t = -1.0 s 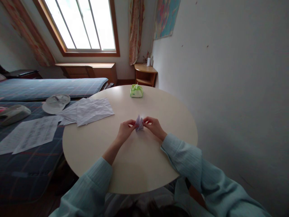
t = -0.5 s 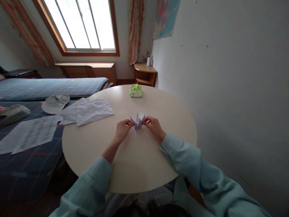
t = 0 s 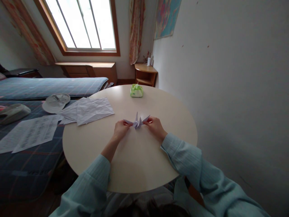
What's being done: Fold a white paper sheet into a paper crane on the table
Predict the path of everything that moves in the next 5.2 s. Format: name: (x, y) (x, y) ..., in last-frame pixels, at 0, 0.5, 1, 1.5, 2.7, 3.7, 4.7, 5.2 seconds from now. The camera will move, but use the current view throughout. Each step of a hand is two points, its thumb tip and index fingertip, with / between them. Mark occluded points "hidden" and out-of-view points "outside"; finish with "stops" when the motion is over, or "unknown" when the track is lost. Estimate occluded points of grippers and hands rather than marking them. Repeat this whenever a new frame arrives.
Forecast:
white origami paper crane: (138, 124) (138, 124) (138, 122) (140, 126) (142, 128) (143, 123) stops
left hand: (132, 124)/(132, 124) (132, 125)/(132, 125) (135, 122)/(133, 122) (136, 121)/(139, 120) (138, 124)/(138, 124) (139, 123)/(139, 123) (139, 125)/(138, 124) (139, 125)/(138, 126)

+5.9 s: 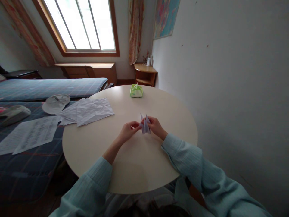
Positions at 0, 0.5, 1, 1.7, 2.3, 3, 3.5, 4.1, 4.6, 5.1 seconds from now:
white origami paper crane: (145, 125) (143, 126) (144, 125) (140, 123) (141, 122) (139, 121) (140, 122) (139, 120) (139, 123) (140, 125)
left hand: (142, 127)/(141, 127) (139, 123)/(138, 125) (132, 116)/(135, 123) (139, 122)/(137, 125) (139, 123)/(138, 124) (139, 123)/(136, 123) (140, 125)/(138, 125) (137, 123)/(136, 122) (139, 127)/(138, 128) (138, 130)/(138, 130)

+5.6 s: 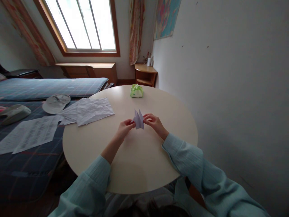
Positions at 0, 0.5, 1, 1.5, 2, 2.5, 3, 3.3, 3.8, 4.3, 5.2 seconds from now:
right hand: (143, 121)/(144, 121) (143, 121)/(145, 120) (142, 123)/(142, 122) (141, 123)/(142, 122) (143, 123)/(139, 124) (144, 121)/(143, 123) (143, 122)/(143, 118) (144, 120)/(143, 119) (145, 120)/(143, 118) (150, 113)/(147, 119) (146, 118)/(148, 122)

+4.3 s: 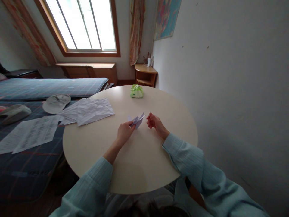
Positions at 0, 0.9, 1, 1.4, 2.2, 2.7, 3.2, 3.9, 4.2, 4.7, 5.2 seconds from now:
left hand: (135, 125)/(136, 125) (136, 125)/(136, 125) (137, 124)/(137, 126) (138, 122)/(138, 126) (137, 123)/(137, 123) (139, 123)/(138, 125) (137, 122)/(138, 123) (136, 119)/(137, 119) (134, 117)/(133, 116) (136, 121)/(134, 118) (137, 123)/(136, 121)
right hand: (150, 113)/(147, 119) (147, 118)/(148, 122) (146, 118)/(147, 122) (142, 122)/(142, 126) (144, 121)/(143, 124) (143, 122)/(143, 125) (145, 122)/(142, 123) (145, 123)/(141, 123) (144, 123)/(141, 120) (142, 121)/(140, 127) (142, 125)/(142, 127)

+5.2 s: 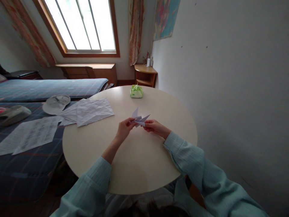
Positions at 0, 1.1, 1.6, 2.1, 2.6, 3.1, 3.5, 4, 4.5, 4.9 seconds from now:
left hand: (137, 123)/(137, 121) (139, 123)/(138, 122) (140, 122)/(139, 123) (140, 124)/(139, 124) (136, 121)/(137, 123) (139, 125)/(138, 127) (138, 123)/(139, 124) (139, 124)/(139, 125) stops
right hand: (143, 125)/(142, 127) (144, 122)/(145, 123) (144, 121)/(145, 123) (144, 122)/(143, 124) (146, 122)/(142, 117) (144, 122)/(142, 123) (146, 121)/(144, 122) stops

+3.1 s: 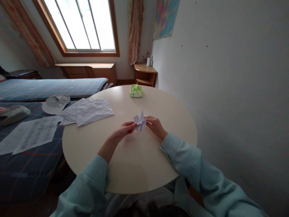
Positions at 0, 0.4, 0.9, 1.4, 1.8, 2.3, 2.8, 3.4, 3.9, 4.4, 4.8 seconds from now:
white origami paper crane: (140, 122) (140, 121) (141, 122) (142, 124) (141, 123) (141, 121) (140, 124) (135, 119) (136, 122) stops
left hand: (138, 125)/(137, 127) (137, 123)/(138, 124) (138, 124)/(138, 125) (139, 127)/(140, 127) (139, 127)/(140, 126) (137, 123)/(138, 122) (138, 127)/(138, 126) (132, 118)/(133, 120) (133, 121)/(135, 122) stops
right hand: (143, 122)/(141, 123) (145, 121)/(143, 122) (146, 120)/(144, 121) (145, 120)/(145, 121) (145, 120)/(144, 120) (145, 120)/(143, 120) (146, 121)/(147, 119) (144, 122)/(143, 120) (144, 122)/(143, 121) (143, 122)/(142, 122) (141, 125)/(140, 126)

